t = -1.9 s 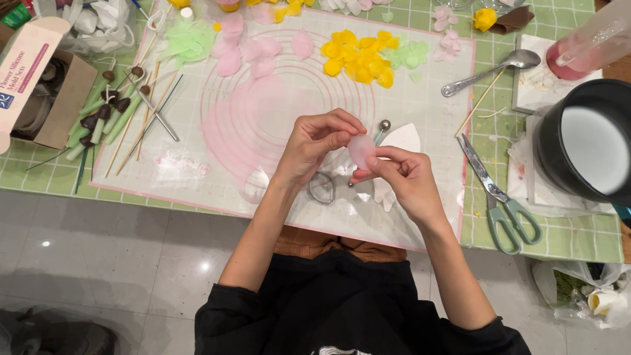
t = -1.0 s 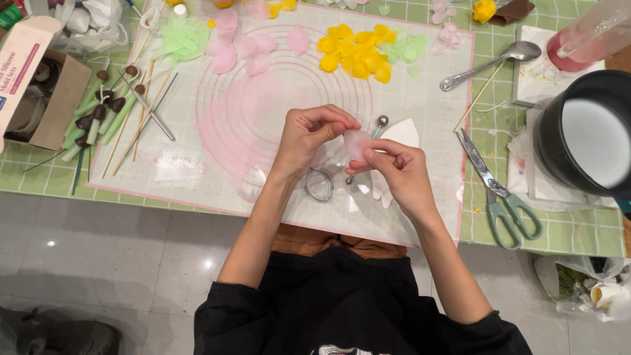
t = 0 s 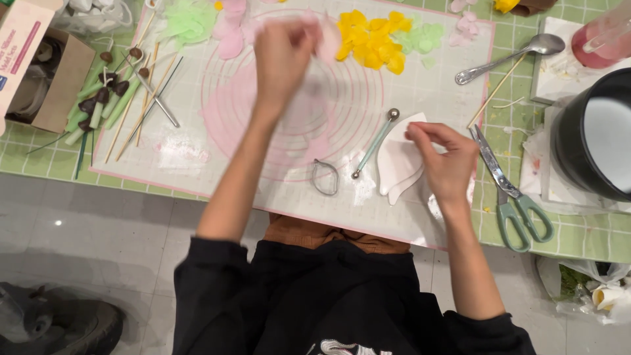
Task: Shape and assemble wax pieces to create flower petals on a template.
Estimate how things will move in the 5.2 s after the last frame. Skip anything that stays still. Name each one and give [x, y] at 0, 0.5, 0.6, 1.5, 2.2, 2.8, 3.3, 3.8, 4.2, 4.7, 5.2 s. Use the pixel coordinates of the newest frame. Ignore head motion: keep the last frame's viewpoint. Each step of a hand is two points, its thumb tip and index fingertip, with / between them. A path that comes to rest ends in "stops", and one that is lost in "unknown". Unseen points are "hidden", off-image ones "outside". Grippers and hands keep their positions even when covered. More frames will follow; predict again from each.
pink wax petal: [326, 41] [311, 32] stops
metal petal cutter: [324, 177] [329, 174] [330, 173] [209, 97] [232, 155] [239, 152] [240, 148] [233, 153] [237, 157] stops
left hand: [312, 33]/[315, 35] [348, 173]/[348, 138] [344, 191]/[337, 154] [234, 115]/[214, 74] [257, 178]/[234, 134] [252, 173]/[235, 131] [253, 170]/[235, 132] [251, 172]/[228, 140] [251, 174]/[231, 139] [253, 181]/[230, 144] [255, 179]/[229, 137]
right hand: [412, 129]/[412, 123] [446, 136]/[445, 132] [442, 134]/[440, 131] [357, 104]/[352, 96] [254, 168]/[240, 132] [259, 170]/[248, 142] [260, 168]/[246, 139] [261, 143]/[243, 124] [265, 153]/[250, 135] [264, 168]/[250, 138] [268, 181]/[245, 131]

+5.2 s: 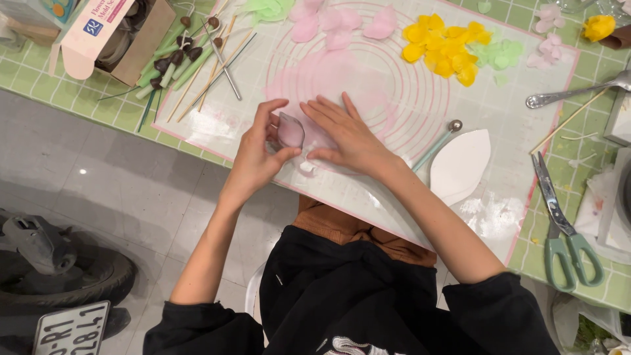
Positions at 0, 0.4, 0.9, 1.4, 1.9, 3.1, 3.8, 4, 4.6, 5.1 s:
metal petal cutter: [289, 132] [285, 145] [281, 142] [257, 123] [412, 128] [440, 168] [457, 161] stops
pink wax petal: [289, 133] [285, 147] [285, 143] [249, 124] [372, 129] [486, 166] [476, 189] [465, 182] [463, 180] [459, 180]
white petal mold, upper half: [459, 165] [459, 165] [459, 165] [459, 165] [459, 165] [459, 165] [481, 143] [481, 144] [488, 146] [489, 148]
left hand: [300, 154]/[286, 108] [286, 141]/[282, 111] [286, 134]/[282, 110] [251, 121]/[248, 102] [375, 136]/[375, 107] [391, 165]/[405, 155] [468, 134]/[463, 138] [467, 131]/[461, 136] [475, 145]/[468, 146] [477, 153]/[472, 152]
right hand: [312, 159]/[302, 105] [310, 170]/[295, 118] [283, 163]/[282, 112] [279, 169]/[281, 114] [375, 149]/[383, 115] [494, 184]/[493, 177] [483, 204]/[481, 196] [470, 194]/[470, 188] [468, 190]/[478, 187] [470, 183]/[472, 188]

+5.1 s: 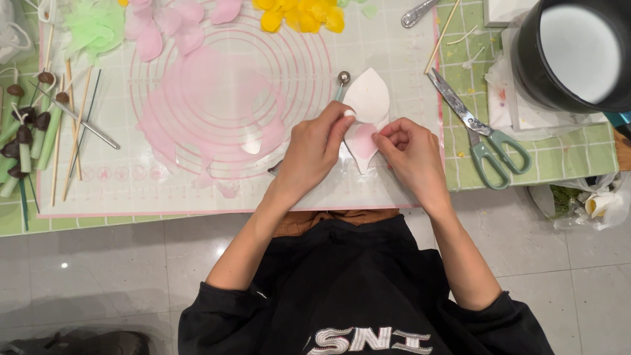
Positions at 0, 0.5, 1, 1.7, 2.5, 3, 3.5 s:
pink wax petal: [364, 140] [373, 149] hidden hidden hidden hidden hidden
white petal mold, upper half: [366, 100] [365, 112] [365, 117] [364, 116] [351, 122] [370, 124] [365, 126]
white petal mold, lower half: [362, 158] [362, 158] hidden hidden [339, 121] [362, 132] [361, 136]
left hand: [349, 116]/[347, 116] [366, 159]/[362, 144] [367, 180]/[364, 157] [379, 141]/[378, 135] [341, 146]/[339, 136] [357, 150]/[340, 117] [350, 164]/[357, 147]
right hand: [375, 137]/[381, 140] [383, 137]/[389, 133] [392, 135]/[387, 131] [413, 128]/[400, 125] [374, 114]/[377, 92] [377, 110]/[379, 90] [367, 117]/[376, 88]

